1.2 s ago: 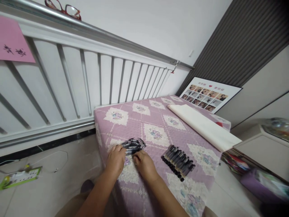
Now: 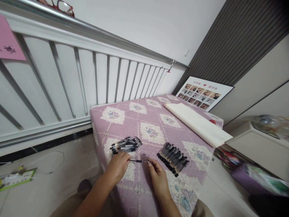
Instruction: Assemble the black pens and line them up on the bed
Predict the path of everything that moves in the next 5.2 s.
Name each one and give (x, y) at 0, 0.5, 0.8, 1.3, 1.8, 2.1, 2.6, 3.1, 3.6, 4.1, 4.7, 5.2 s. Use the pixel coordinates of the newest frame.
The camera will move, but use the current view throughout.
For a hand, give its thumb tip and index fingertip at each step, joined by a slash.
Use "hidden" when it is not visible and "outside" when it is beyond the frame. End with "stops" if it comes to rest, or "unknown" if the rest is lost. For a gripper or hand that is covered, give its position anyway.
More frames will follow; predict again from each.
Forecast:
black gel pen: (135, 161) (135, 162) (135, 163) (136, 164) (135, 164) (135, 164) (135, 164) (135, 164) (135, 164) (134, 164) (134, 164) (131, 155)
small silver pen tip: (148, 162) (146, 164) (146, 166) (146, 166) (145, 166) (145, 166) (145, 166) (145, 166) (144, 166) (144, 165) (144, 165) (140, 153)
right hand: (149, 163)/(147, 160) (145, 165)/(143, 163) (144, 166)/(143, 164) (144, 166)/(143, 166) (143, 166)/(142, 167) (144, 166)/(143, 167) (143, 166)/(142, 168) (143, 166)/(142, 170) (144, 166)/(142, 166) (143, 166)/(142, 169) (145, 165)/(143, 166) (144, 150)/(143, 148)

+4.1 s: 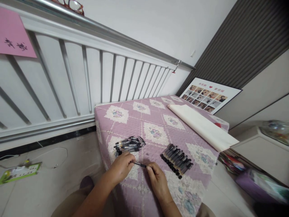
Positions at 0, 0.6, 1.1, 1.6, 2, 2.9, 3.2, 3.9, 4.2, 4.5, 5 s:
black gel pen: (138, 164) (138, 164) (135, 154) (134, 152) (134, 153) (140, 172) (139, 173) (140, 174) (142, 177) (142, 177) (145, 170)
clear pen cap with black clip: hidden hidden hidden (141, 140) (144, 140) (157, 157) (159, 162) (159, 168) (154, 174) (151, 173) (154, 168)
small silver pen tip: (148, 166) (148, 165) (144, 153) (143, 150) (143, 151) (148, 167) (148, 167) (149, 169) hidden hidden hidden
left hand: (131, 163)/(134, 164) (133, 163)/(136, 164) (130, 156)/(133, 156) (129, 154)/(132, 154) (130, 156)/(133, 155) (142, 177)/(141, 176) (142, 176)/(141, 177) (143, 177)/(141, 178) (145, 178)/(143, 179) (144, 179)/(143, 176) (148, 174)/(148, 170)
right hand: (147, 166)/(146, 170) (149, 165)/(147, 166) (148, 151)/(147, 148) (143, 143)/(142, 140) (147, 142)/(146, 140) (160, 158)/(156, 157) (161, 160)/(157, 160) (160, 167)/(156, 167) (155, 174)/(151, 174) (154, 175)/(150, 175) (169, 161)/(163, 159)

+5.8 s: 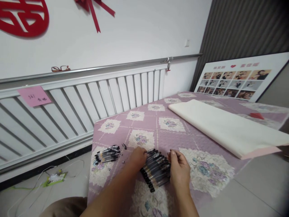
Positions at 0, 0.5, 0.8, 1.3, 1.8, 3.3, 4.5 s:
black gel pen: hidden hidden (108, 160) (108, 160) (108, 163) (106, 177) (106, 178)
small silver pen tip: hidden hidden (123, 161) hidden hidden (121, 165) (115, 173)
left hand: (145, 153)/(147, 154) (139, 157)/(142, 155) (106, 165)/(110, 162) (105, 166)/(108, 159) (105, 166)/(107, 163) (106, 176)/(108, 178) (107, 177)/(107, 180)
right hand: (171, 151)/(170, 151) (161, 150)/(160, 150) (141, 154)/(140, 153) (123, 167)/(119, 159) (124, 167)/(119, 168) (122, 165)/(120, 164) (117, 175)/(113, 176)

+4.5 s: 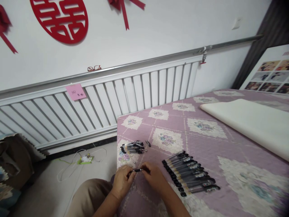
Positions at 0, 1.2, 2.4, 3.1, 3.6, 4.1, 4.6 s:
black gel pen: (133, 171) (132, 172) (133, 172) (133, 172) (137, 182) (140, 181) (140, 181)
small silver pen tip: (142, 169) (140, 171) (142, 171) (142, 171) (148, 184) stops
left hand: (134, 171)/(133, 173) (135, 172)/(134, 174) (134, 172)/(134, 174) (135, 172)/(135, 173) (135, 173)/(138, 169) (130, 154)/(133, 153) (132, 150)/(134, 148)
right hand: (144, 171)/(140, 171) (141, 169)/(141, 174) (142, 171)/(140, 171) (142, 171)/(141, 169) (145, 166)/(144, 167) (147, 165)/(146, 166) (148, 165)/(146, 165)

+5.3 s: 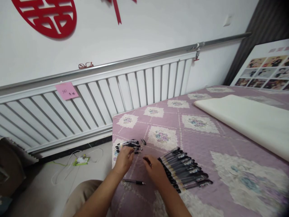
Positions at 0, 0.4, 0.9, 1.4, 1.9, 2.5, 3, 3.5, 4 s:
black gel pen: (132, 181) (132, 181) (136, 183) (134, 176) (134, 177) (135, 173) (134, 174) (136, 175) (140, 172)
clear pen cap with black clip: (134, 152) (141, 162) (148, 162) (147, 165) (141, 171) (144, 167) (142, 170) (143, 170) (145, 167)
small silver pen tip: (144, 183) (144, 183) (144, 180) (140, 169) hidden hidden hidden hidden hidden
left hand: (132, 153)/(134, 151) (138, 165)/(141, 163) (134, 181)/(138, 178) (133, 175)/(137, 170) (133, 176)/(137, 171) (132, 174)/(136, 170) (132, 177)/(135, 176) (134, 177)/(137, 176) (136, 174)/(139, 174)
right hand: (145, 160)/(142, 159) (144, 161)/(142, 159) (148, 159)/(148, 159) (150, 163)/(148, 159) (144, 171)/(139, 168) (147, 168)/(143, 164) (145, 168)/(141, 166) (146, 167)/(142, 164) (147, 164)/(145, 159)

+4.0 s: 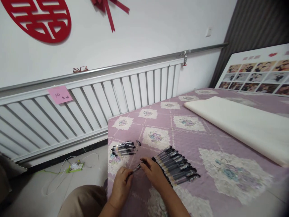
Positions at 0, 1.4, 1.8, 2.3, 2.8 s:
black gel pen: (134, 170) (164, 152) (160, 152) stops
clear pen cap with black clip: (140, 166) (169, 149) stops
left hand: (131, 174)/(134, 173) (159, 156)/(160, 157) (124, 153)/(127, 153) (122, 156)/(124, 154) (122, 157)/(123, 156)
right hand: (141, 162)/(139, 159) (179, 144)/(178, 145) (166, 146)/(165, 146) (139, 160)/(136, 160) (125, 175)/(123, 162)

